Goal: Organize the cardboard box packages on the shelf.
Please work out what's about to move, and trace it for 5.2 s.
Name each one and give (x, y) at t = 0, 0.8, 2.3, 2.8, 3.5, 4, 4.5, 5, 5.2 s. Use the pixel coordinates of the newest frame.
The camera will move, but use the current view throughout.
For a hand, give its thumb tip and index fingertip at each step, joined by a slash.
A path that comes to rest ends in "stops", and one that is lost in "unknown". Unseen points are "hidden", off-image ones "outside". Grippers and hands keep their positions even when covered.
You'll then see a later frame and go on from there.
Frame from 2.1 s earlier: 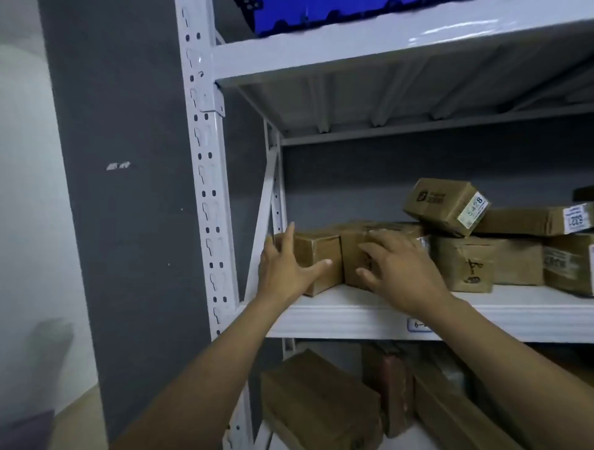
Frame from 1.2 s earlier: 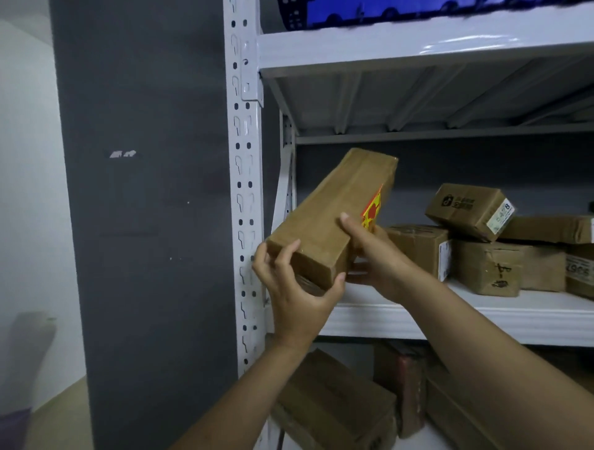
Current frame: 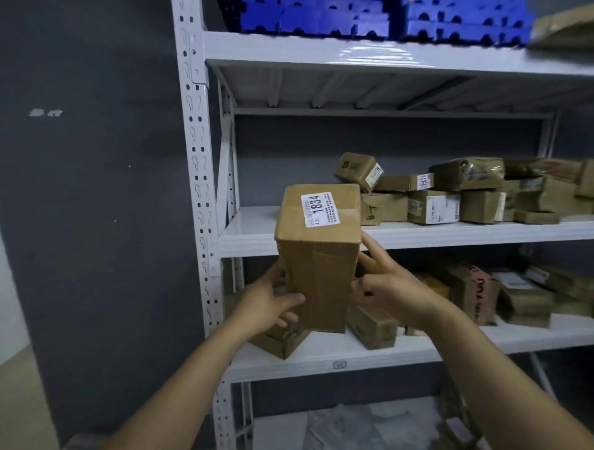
long cardboard box labeled 1834: (319, 255) (376, 282) (236, 211) (251, 205) (262, 205) stops
cardboard box labeled 9082: (330, 201) (330, 201) (330, 201) (330, 201) (326, 205) (313, 180) (322, 186) (320, 196) (322, 209)
small box with green 5428 label: (358, 172) (358, 172) (358, 172) (358, 172) (360, 168) (332, 198) stops
left hand: (306, 295)/(295, 262) (364, 247)/(318, 229) (230, 228)/(205, 188) (260, 210)/(252, 183) (344, 200)/(309, 178) (323, 182)/(290, 169) (335, 200)/(305, 172) (329, 192)/(312, 171) (334, 193)/(328, 168)
right hand: (346, 280)/(348, 222) (413, 251)/(377, 246) (243, 205)/(237, 187) (277, 203)/(274, 189) (356, 204)/(353, 193) (345, 175)/(346, 167) (355, 174)/(356, 168) (343, 195)/(354, 165) (337, 199)/(339, 174)

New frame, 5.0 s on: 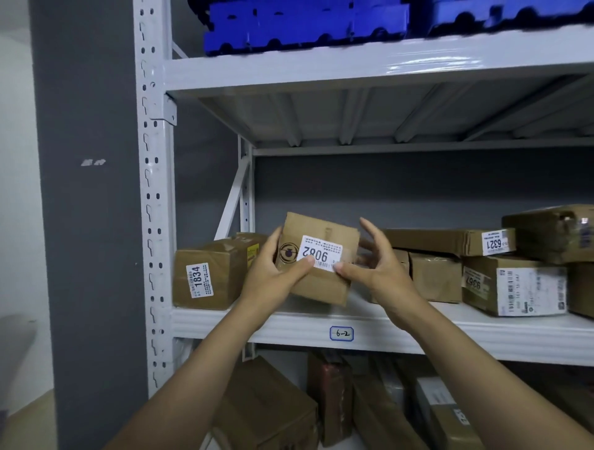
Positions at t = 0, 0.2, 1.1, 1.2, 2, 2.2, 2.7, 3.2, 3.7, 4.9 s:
cardboard box labeled 9082: (317, 257) (318, 276) (271, 278) (268, 277) (255, 270) stops
small box with green 5428 label: (342, 259) (342, 259) (342, 259) (342, 259) (342, 259) (348, 259) (348, 260) (375, 237) (358, 254) (323, 283)
narrow box marked 3006 and 7-1: (399, 264) (399, 264) (399, 264) (399, 264) (389, 284) (393, 281) (404, 279) (414, 269) stops
left hand: (313, 258)/(292, 225) (318, 261)/(313, 222) (221, 257)/(225, 239) (220, 256)/(223, 238) (337, 241)/(331, 221) (352, 262)/(341, 240) (356, 260)/(332, 229) (378, 229)/(352, 200) (357, 273)/(347, 221) (314, 276)/(314, 242)
right hand: (336, 264)/(359, 217) (322, 271)/(331, 230) (276, 261)/(273, 242) (270, 263)/(268, 242) (369, 259)/(365, 244) (389, 275)/(377, 255) (405, 270)/(389, 252) (371, 273)/(388, 201) (353, 298)/(374, 226) (341, 267)/(352, 239)

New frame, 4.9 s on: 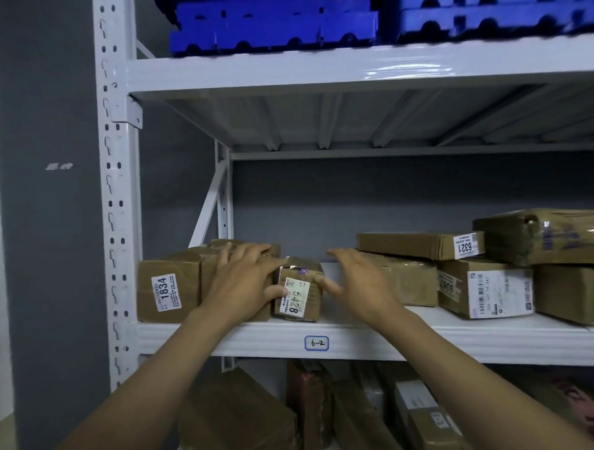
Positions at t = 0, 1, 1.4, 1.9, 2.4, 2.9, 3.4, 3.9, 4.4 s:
narrow box marked 3006 and 7-1: (376, 264) (348, 276) (362, 216) (464, 307) outside outside outside outside (384, 302)
left hand: (290, 283)/(290, 248) (320, 289)/(323, 255) (342, 233)/(318, 193) (436, 292)/(392, 242) outside outside outside (529, 406)/(471, 285) (304, 298)/(302, 252)
right hand: (316, 273)/(328, 245) (363, 263)/(371, 252) (421, 241)/(421, 232) (479, 310)/(465, 275) outside outside outside (571, 435)/(560, 301) (382, 336)/(374, 276)

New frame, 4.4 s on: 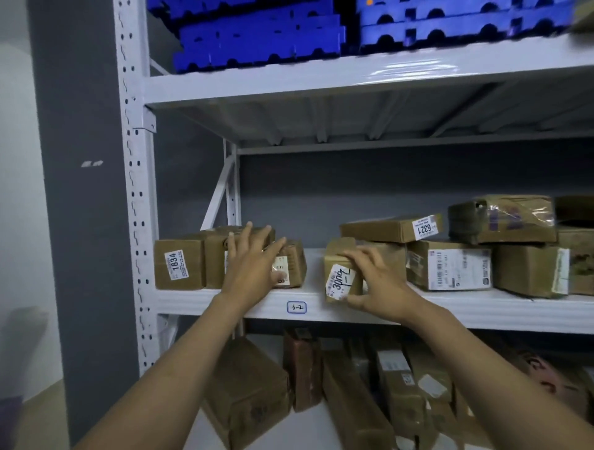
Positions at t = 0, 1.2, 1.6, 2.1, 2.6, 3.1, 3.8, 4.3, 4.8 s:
narrow box marked 3006 and 7-1: (342, 271) (315, 264) stops
flat box labeled 6321: (393, 228) (368, 227) (425, 225) (426, 195) (401, 201) (368, 229) (359, 254) stops
cardboard box with handwritten 3 label and red sticker: (390, 258) (390, 258) (390, 258) (390, 258) (390, 258) (390, 258) (390, 258) (398, 259) (399, 241)
cardboard box labeled 9367: (450, 266) (450, 266) (450, 266) (450, 266) (450, 266) (450, 266) (450, 266) (463, 261) (507, 262)
left hand: (284, 270)/(283, 232) (355, 234)/(353, 206) (413, 243)/(408, 206) (400, 222)/(394, 193) (381, 214)/(358, 199) (367, 227)/(350, 203) (365, 240)/(336, 232) (403, 236)/(395, 215) (408, 240)/(379, 225)
right hand: (342, 299)/(339, 252) (378, 240)/(377, 230) (439, 242)/(439, 222) (451, 171)/(433, 177) (414, 216)/(408, 205) (397, 251)/(393, 245) (401, 261)/(391, 244) (423, 259)/(419, 235) (431, 248)/(424, 229)

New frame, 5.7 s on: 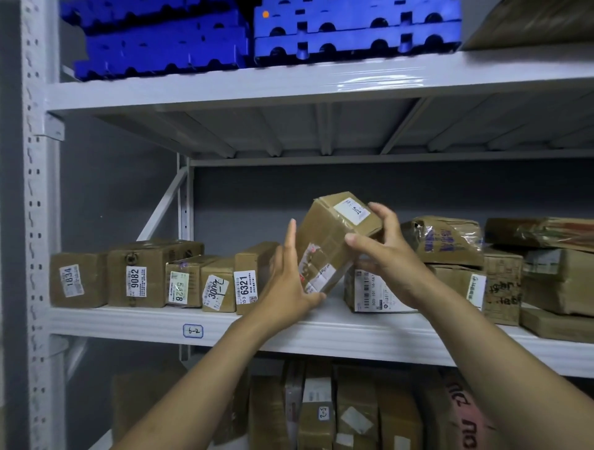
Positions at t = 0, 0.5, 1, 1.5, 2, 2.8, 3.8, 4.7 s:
cardboard box with handwritten 3 label and red sticker: (334, 243) (338, 256) (326, 274) (282, 288) (263, 285) (245, 287) (333, 283) (333, 283)
cardboard box labeled 9367: (379, 290) (379, 290) (379, 290) (379, 290) (379, 290) (379, 290) (409, 288) (424, 239)
taped box with purple print: (444, 241) (444, 241) (444, 241) (444, 241) (444, 241) (444, 241) (444, 237) (436, 254)
left hand: (331, 293)/(293, 216) (345, 295)/(313, 214) (331, 314)/(307, 242) (257, 295)/(250, 239) (249, 280)/(252, 246) (209, 276)/(214, 254) (374, 276)/(362, 245) (379, 259)/(328, 211)
right hand: (341, 237)/(366, 200) (352, 291)/(342, 225) (308, 298)/(339, 225) (277, 299)/(300, 263) (274, 288)/(282, 262) (267, 280)/(286, 261) (432, 272)/(418, 246) (413, 228)/(407, 224)

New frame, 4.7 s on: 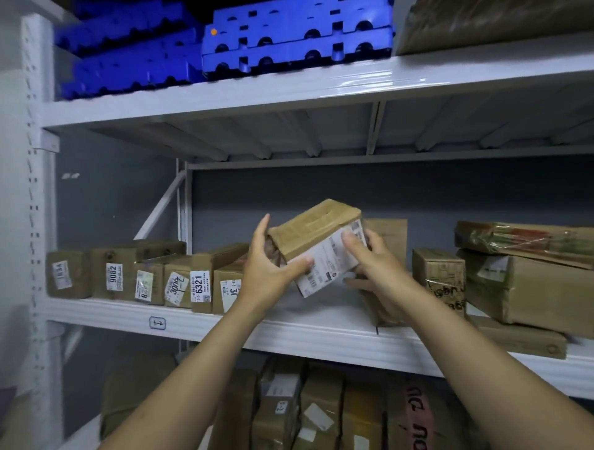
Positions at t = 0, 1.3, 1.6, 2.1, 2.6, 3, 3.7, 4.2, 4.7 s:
cardboard box labeled 9367: (316, 246) (305, 282) (312, 297) (295, 289) (274, 290) stops
small cardboard box labeled 3617: (382, 309) (382, 309) (382, 309) (382, 309) (382, 309) (382, 309) (358, 252) (366, 283) (359, 303)
left hand: (311, 262)/(269, 215) (313, 313)/(307, 247) (298, 317)/(294, 258) (277, 308)/(267, 255) (262, 304)/(258, 257) (270, 290)/(268, 254) (341, 246)/(313, 218) (365, 277)/(347, 243) (341, 298)/(332, 252)
right hand: (340, 233)/(346, 229) (310, 291)/(321, 260) (312, 304)/(321, 268) (313, 285)/(323, 290) (278, 289)/(284, 260) (295, 288)/(298, 250) (374, 267)/(385, 243) (392, 263)/(402, 240) (363, 302)/(367, 271)

